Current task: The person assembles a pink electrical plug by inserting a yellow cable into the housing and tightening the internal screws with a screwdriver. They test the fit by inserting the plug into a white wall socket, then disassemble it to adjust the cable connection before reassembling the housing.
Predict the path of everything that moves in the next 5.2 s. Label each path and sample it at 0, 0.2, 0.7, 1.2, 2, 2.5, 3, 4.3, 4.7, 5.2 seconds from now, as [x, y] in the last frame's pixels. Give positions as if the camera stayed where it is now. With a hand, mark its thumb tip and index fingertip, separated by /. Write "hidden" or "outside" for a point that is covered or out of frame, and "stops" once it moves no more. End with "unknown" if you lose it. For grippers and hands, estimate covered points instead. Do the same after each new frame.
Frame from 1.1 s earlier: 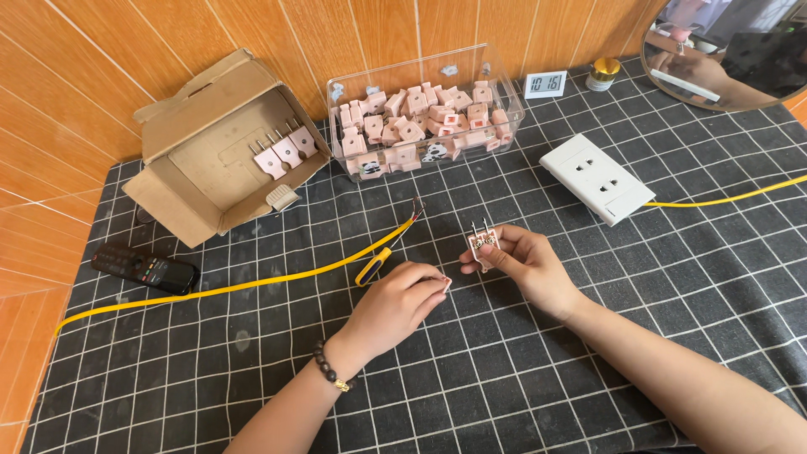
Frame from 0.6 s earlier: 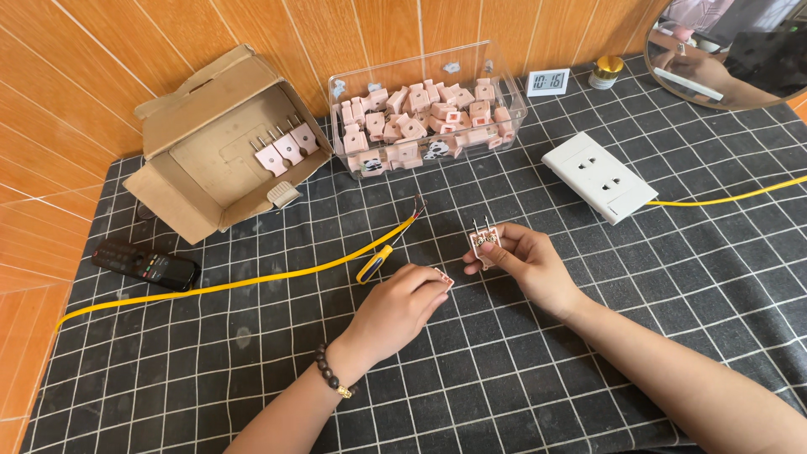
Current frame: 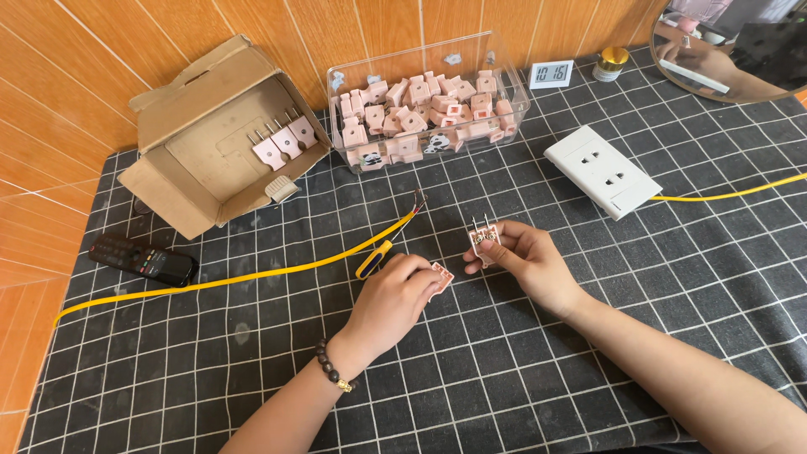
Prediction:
pink plug body with metal prongs: [484, 241] [482, 244] [469, 275] [472, 265] [477, 259] [459, 267] [460, 263] [447, 282] [459, 297] [454, 290]
pink plug cover: [440, 276] [439, 276] [448, 277] [452, 266] [447, 264] [455, 270] [460, 266] [449, 284] [459, 299] [454, 293]
left hand: [438, 284]/[439, 281] [434, 279]/[431, 278] [439, 273]/[444, 274] [435, 271]/[435, 253] [454, 284]/[434, 245] [462, 290]/[444, 251] [460, 287]/[436, 257] [441, 267]/[436, 299] [454, 286]/[441, 308] [450, 280]/[436, 302]
right hand: [481, 240]/[468, 242] [478, 243]/[467, 244] [458, 274]/[444, 277] [465, 260]/[458, 269] [468, 252]/[460, 255] [472, 254]/[450, 253] [456, 275]/[447, 259] [494, 249]/[495, 245] [463, 289]/[454, 296] [460, 291]/[449, 292]

